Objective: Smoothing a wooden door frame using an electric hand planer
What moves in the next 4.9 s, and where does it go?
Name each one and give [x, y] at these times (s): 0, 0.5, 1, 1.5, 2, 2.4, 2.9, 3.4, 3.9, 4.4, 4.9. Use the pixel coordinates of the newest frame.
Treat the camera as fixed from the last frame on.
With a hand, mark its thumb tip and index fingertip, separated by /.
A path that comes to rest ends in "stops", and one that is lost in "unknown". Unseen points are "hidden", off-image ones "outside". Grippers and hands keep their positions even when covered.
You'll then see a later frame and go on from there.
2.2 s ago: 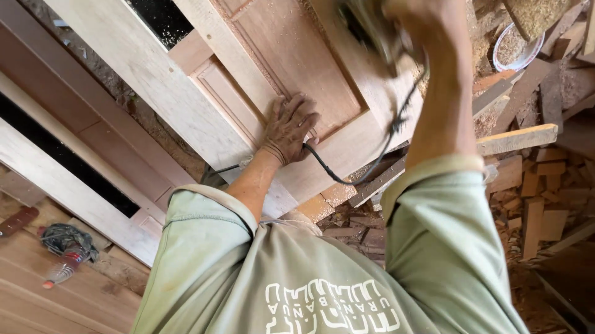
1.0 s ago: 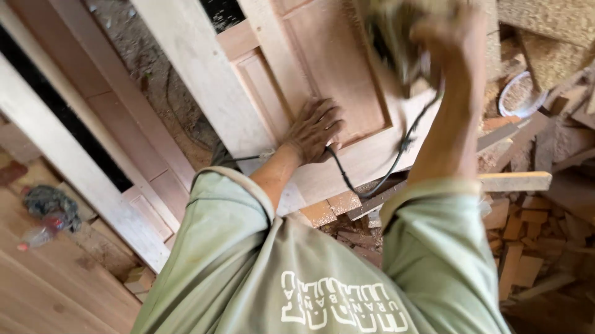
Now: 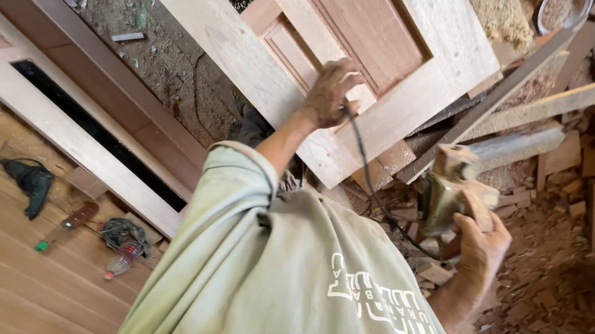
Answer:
electric hand planer: [456, 199] [400, 141] [376, 108] [340, 65] [302, 6] outside outside outside outside outside outside
black power cord: [374, 195] [329, 187] [306, 180] [272, 158] [211, 126] [192, 116] [161, 75] [117, 8] outside outside outside
left hand: [357, 108]/[363, 85] [297, 139]/[292, 117] [259, 135]/[251, 121] [218, 118]/[212, 108] [164, 93]/[159, 84] [151, 89]/[146, 81] [106, 62]/[99, 54] outside outside outside outside
right hand: [458, 216]/[473, 206] [400, 169]/[408, 159] [383, 137]/[391, 128] [349, 91]/[356, 81] [318, 30]/[322, 16] outside outside outside outside outside outside

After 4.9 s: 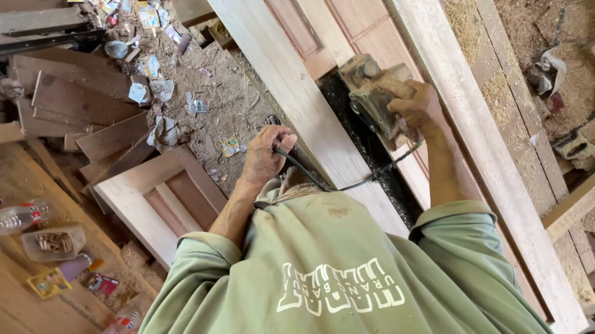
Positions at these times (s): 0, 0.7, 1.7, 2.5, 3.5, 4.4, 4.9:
electric hand planer: [381, 96] [352, 42] [436, 219] [430, 272] [409, 297] [375, 333] outside
black power cord: [344, 188] [316, 150] [378, 240] [361, 260] [348, 275] [307, 296] outside
left hand: [295, 137]/[289, 133] [264, 98]/[266, 99] [339, 197]/[336, 181] [338, 197]/[336, 178] [323, 207]/[317, 192] [293, 234]/[290, 224] [384, 303]/[378, 287]
right hand: [384, 107]/[387, 99] [363, 56]/[364, 51] [446, 242]/[450, 233] [422, 283]/[431, 276] [406, 312]/[417, 304] outside outside

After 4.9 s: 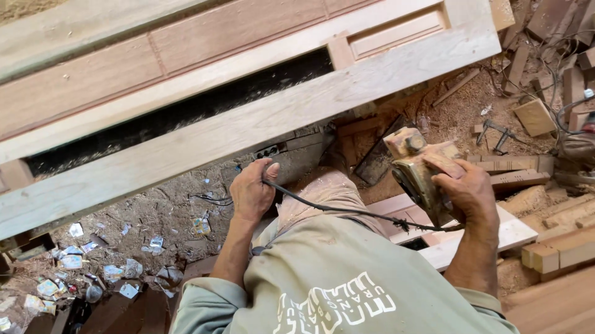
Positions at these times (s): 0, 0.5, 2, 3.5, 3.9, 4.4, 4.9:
electric hand planer: [426, 174] [507, 25] [377, 11] [224, 62] [188, 71] [147, 86] [91, 113]
black power cord: [353, 212] [445, 100] [435, 82] [287, 157] [249, 169] [185, 182] [85, 210]
left hand: [275, 165]/[270, 161] [368, 100]/[352, 99] [383, 104]/[356, 105] [248, 184]/[237, 183] [213, 207]/[206, 207] [145, 221]/[140, 220] [36, 228]/[37, 225]
right hand: [436, 176]/[449, 161] [524, 36]/[526, 22] [406, 16]/[394, 6] [240, 54]/[235, 48] [199, 61]/[193, 55] [160, 78]/[152, 73] [107, 113]/[103, 103]

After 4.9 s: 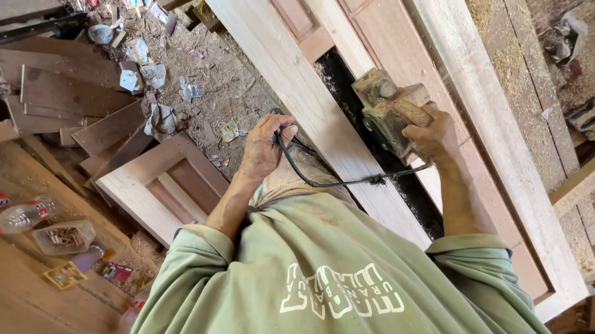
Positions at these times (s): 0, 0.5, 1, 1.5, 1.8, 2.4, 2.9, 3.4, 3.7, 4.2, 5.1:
electric hand planer: [395, 113] [366, 67] [329, 8] outside outside [379, 135] [347, 216] [362, 218] [363, 208] [362, 218] [273, 278]
black power cord: [339, 184] [309, 139] [281, 89] [246, 52] [217, 37] [237, 67] [282, 143] [289, 149] [287, 146] [286, 144] [240, 168]
left hand: [296, 126]/[294, 119] [261, 73]/[258, 67] [232, 22]/[229, 14] outside outside outside [284, 58]/[306, 27] [289, 61]/[304, 25] [290, 57]/[301, 17] [288, 82]/[305, 49] [263, 115]/[277, 96]
right hand: [401, 135]/[408, 126] [373, 88]/[380, 80] [339, 35]/[348, 27] outside outside [379, 140]/[394, 141] [346, 224]/[355, 229] [357, 223]/[364, 225] [356, 218]/[367, 219] [361, 228]/[374, 229] [276, 287]/[284, 292]

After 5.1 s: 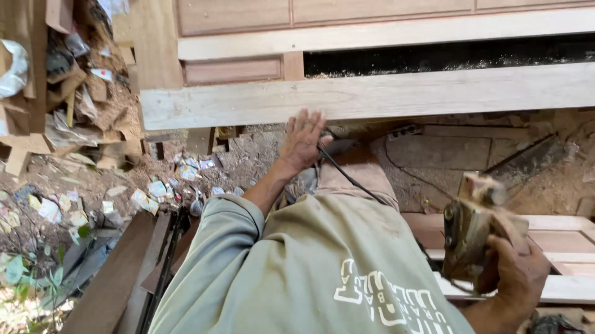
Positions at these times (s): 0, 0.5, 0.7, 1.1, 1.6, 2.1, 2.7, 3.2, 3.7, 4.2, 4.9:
electric hand planer: [479, 232] [465, 282] [477, 294] [514, 304] [560, 282] outside outside outside outside outside outside
black power cord: [358, 185] [385, 199] [404, 202] [461, 211] [550, 182] outside outside outside outside outside outside
left hand: [332, 137]/[325, 117] [377, 155]/[368, 154] [399, 154]/[388, 151] [476, 163]/[460, 156] [580, 147]/[564, 141] outside outside outside outside outside outside
right hand: [492, 236]/[504, 233] [476, 287]/[481, 281] [486, 297]/[486, 297] [524, 308]/[520, 306] [571, 286]/[570, 286] outside outside outside outside outside outside

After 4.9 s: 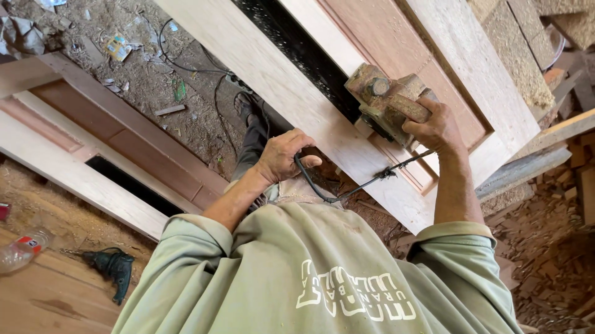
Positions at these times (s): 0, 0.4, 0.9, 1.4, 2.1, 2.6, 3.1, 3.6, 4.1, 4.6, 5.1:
electric hand planer: [389, 107] [366, 71] [333, 28] outside outside outside outside outside outside outside outside
black power cord: [346, 195] [306, 169] [253, 131] [211, 99] outside outside outside outside outside outside outside
left hand: [321, 162]/[314, 145] [272, 136]/[267, 120] [206, 105]/[201, 92] [143, 85]/[138, 78] outside outside outside outside outside outside outside
right hand: [404, 129]/[407, 117] [380, 92]/[384, 83] [352, 47]/[358, 35] outside outside outside outside outside outside outside outside

